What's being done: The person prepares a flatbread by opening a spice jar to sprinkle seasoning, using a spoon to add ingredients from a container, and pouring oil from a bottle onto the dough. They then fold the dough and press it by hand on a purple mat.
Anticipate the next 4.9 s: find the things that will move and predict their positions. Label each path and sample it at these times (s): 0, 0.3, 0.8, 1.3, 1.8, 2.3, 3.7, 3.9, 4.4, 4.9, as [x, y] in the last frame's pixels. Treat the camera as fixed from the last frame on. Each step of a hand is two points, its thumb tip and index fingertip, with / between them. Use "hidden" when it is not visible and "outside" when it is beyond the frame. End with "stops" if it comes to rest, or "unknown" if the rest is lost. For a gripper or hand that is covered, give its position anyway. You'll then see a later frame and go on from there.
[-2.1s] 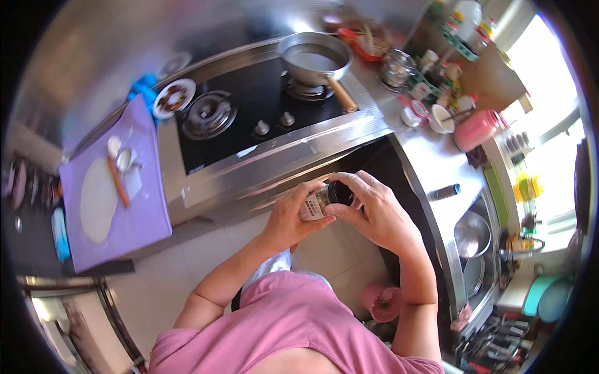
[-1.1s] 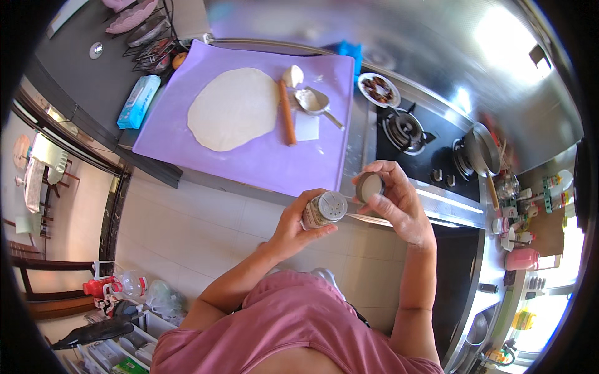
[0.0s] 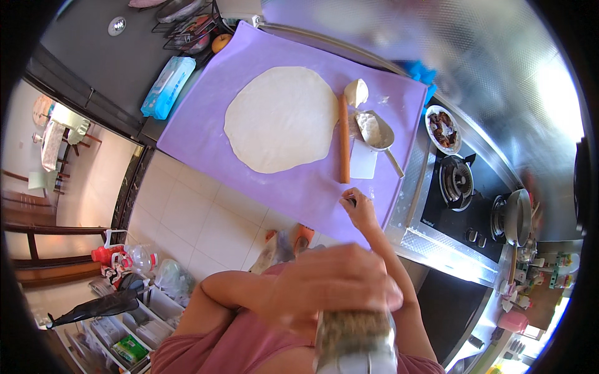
glass spice jar with gray-brown seasoning: [356, 344] [327, 197] [300, 161] [258, 132] [294, 152] [361, 215] [478, 335] [480, 327] [483, 315] [492, 320]
black jar lid: [352, 200] [354, 199] [344, 182] [325, 148] [361, 204] [376, 209] [476, 341] [478, 330] [483, 314] [499, 323]
glass spice jar with yellow-green seasoning: [475, 340] [475, 340] [475, 340] [475, 340] [475, 340] [475, 340] [475, 340] [475, 340] [472, 337] [487, 336]
left hand: [362, 332]/[387, 299] [340, 219]/[335, 178] [302, 184]/[310, 149] [263, 154]/[272, 121] [298, 178]/[306, 151] [358, 232]/[368, 204] [466, 337]/[478, 335] [471, 331]/[482, 324] [477, 320]/[485, 311] [481, 337]/[492, 331]
right hand: [342, 201]/[345, 196] [346, 200]/[353, 192] [332, 177]/[344, 163] [255, 149]/[273, 120] [349, 210]/[369, 204] [361, 215]/[380, 204] [475, 336]/[477, 340] [477, 338]/[485, 336] [471, 338]/[474, 337] [490, 337]/[490, 338]

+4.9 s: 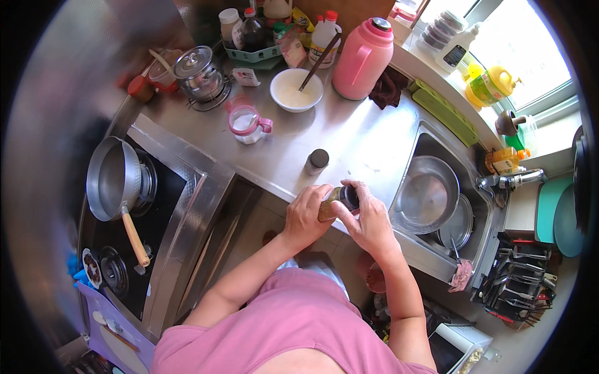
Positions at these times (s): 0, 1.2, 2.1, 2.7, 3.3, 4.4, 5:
glass spice jar with yellow-green seasoning: [332, 205] [281, 241] [270, 230] [259, 240] [263, 246] [262, 242] [266, 238]
black jar lid: [349, 197] [306, 232] [281, 209] [280, 239] [282, 252] [279, 247] [280, 244]
left hand: [337, 209]/[329, 186] [296, 265]/[292, 225] [288, 255]/[270, 207] [275, 248]/[260, 220] [272, 254]/[268, 228] [267, 247]/[271, 224] [263, 239]/[267, 221]
right hand: [335, 203]/[347, 189] [284, 253]/[297, 216] [300, 225]/[290, 209] [289, 242]/[280, 224] [302, 259]/[288, 242] [292, 245]/[285, 235] [290, 243]/[285, 233]

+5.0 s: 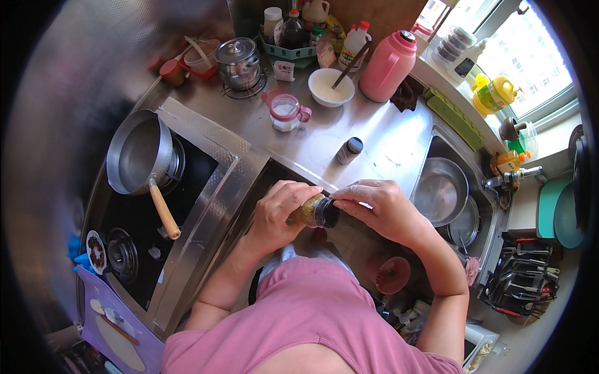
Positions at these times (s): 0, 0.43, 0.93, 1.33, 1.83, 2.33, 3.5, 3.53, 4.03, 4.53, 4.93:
glass spice jar with yellow-green seasoning: [312, 210] [311, 214] [308, 207] [307, 214] [309, 217] [311, 218] [307, 222] [307, 221] [308, 232] stops
black jar lid: [328, 213] [328, 218] [323, 211] [324, 219] [324, 223] [325, 226] [325, 222] [325, 220] [331, 233] stops
left hand: [306, 213]/[319, 189] [297, 210]/[318, 192] [302, 206]/[311, 186] [308, 215]/[314, 192] [308, 215]/[316, 195] [306, 212]/[317, 197] [323, 238]/[321, 207] [325, 240]/[320, 207] [313, 264]/[327, 222] [315, 262]/[328, 221] [318, 262]/[330, 223]
right hand: [343, 207]/[338, 198] [342, 211]/[340, 204] [338, 202]/[334, 195] [340, 213]/[336, 206] [340, 218]/[338, 209] [339, 220]/[342, 214] [343, 220]/[342, 217] [342, 217]/[339, 212] [352, 233]/[330, 213] [346, 231]/[334, 212] [352, 234]/[334, 214]

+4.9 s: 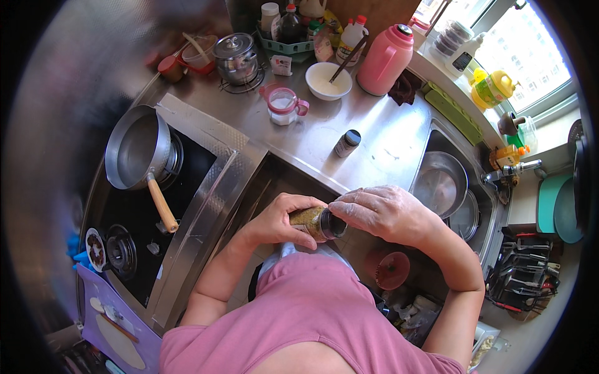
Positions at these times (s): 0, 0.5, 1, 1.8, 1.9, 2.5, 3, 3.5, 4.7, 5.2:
glass spice jar with yellow-green seasoning: [311, 223] [313, 225] [317, 227] [310, 194] [307, 183] [326, 213] [349, 228] [404, 264] [433, 289] [437, 290]
black jar lid: [334, 224] [337, 226] [339, 231] [327, 188] [320, 175] [343, 218] [362, 230] [409, 258] [437, 286] [447, 292]
clear plastic seal strip: hidden hidden hidden [344, 201] [336, 204] [345, 194] [384, 231] hidden hidden hidden
left hand: [317, 253]/[329, 214] [320, 254]/[331, 215] [324, 252]/[334, 215] [319, 198]/[316, 173] [313, 188]/[307, 163] [329, 220]/[337, 196] [360, 243]/[366, 216] [403, 278]/[415, 252] [432, 300]/[439, 279] [433, 303]/[447, 281]
right hand: [351, 225]/[333, 203] [347, 223]/[339, 208] [348, 228]/[346, 216] [355, 201]/[357, 209] [351, 219]/[354, 223] [375, 171]/[369, 176] [402, 218]/[398, 224] [414, 278]/[411, 277] [439, 288]/[432, 287] [442, 301]/[458, 286]

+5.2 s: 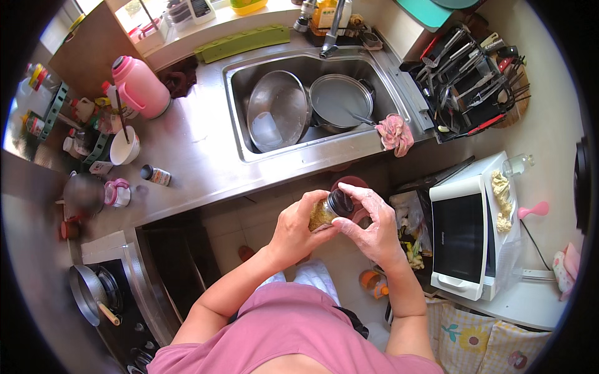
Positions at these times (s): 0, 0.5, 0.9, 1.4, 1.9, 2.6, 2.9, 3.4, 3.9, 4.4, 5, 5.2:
glass spice jar with yellow-green seasoning: [324, 213] [294, 229] [276, 230] [266, 234] [232, 226] [150, 244] [155, 236] [186, 244] [213, 251] [216, 247] [248, 215] [296, 218]
black jar lid: [341, 203] [346, 203] [325, 239] [302, 248] [280, 202] [218, 169] [213, 171] [202, 176] stops
left hand: [339, 227]/[326, 195] [314, 249]/[291, 208] [298, 245]/[274, 211] [281, 238]/[265, 210] [255, 233]/[224, 206] [164, 242]/[140, 235] [171, 232]/[141, 229] [203, 250]/[166, 222] [226, 259]/[194, 216] [227, 247]/[186, 218] [265, 225]/[245, 194] [310, 228]/[302, 203]
right hand: [333, 223]/[344, 187] [351, 200]/[334, 185] [296, 240]/[293, 217] [283, 246]/[284, 216] [269, 189]/[261, 186] [214, 166]/[216, 152] [163, 203]/[159, 194] [181, 236]/[183, 231] [218, 239]/[223, 233] [210, 213]/[219, 217] [331, 187]/[332, 190] [360, 199]/[360, 202]

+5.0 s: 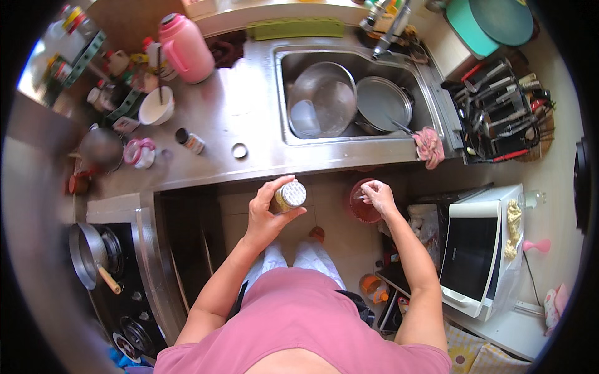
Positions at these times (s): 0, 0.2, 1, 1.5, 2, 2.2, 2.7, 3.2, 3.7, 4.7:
glass spice jar with yellow-green seasoning: [287, 197] [330, 208] [374, 207] [367, 207] [364, 209] [363, 208] [366, 210] [404, 201] [391, 199] [251, 177]
left hand: [302, 210]/[289, 176] [341, 221]/[339, 195] [379, 220]/[382, 197] [373, 219]/[374, 196] [371, 220]/[371, 198] [367, 219]/[369, 198] [370, 221]/[372, 202] [403, 213]/[410, 186] [385, 207]/[394, 177] [272, 180]/[246, 151]
right hand: [361, 185]/[361, 188] [382, 202]/[380, 206] [387, 201]/[386, 198] [378, 203]/[377, 200] [388, 191]/[387, 187] [367, 198]/[367, 193] [362, 203]/[365, 197] [416, 205]/[419, 189] [406, 208]/[409, 181] [274, 180]/[255, 144]

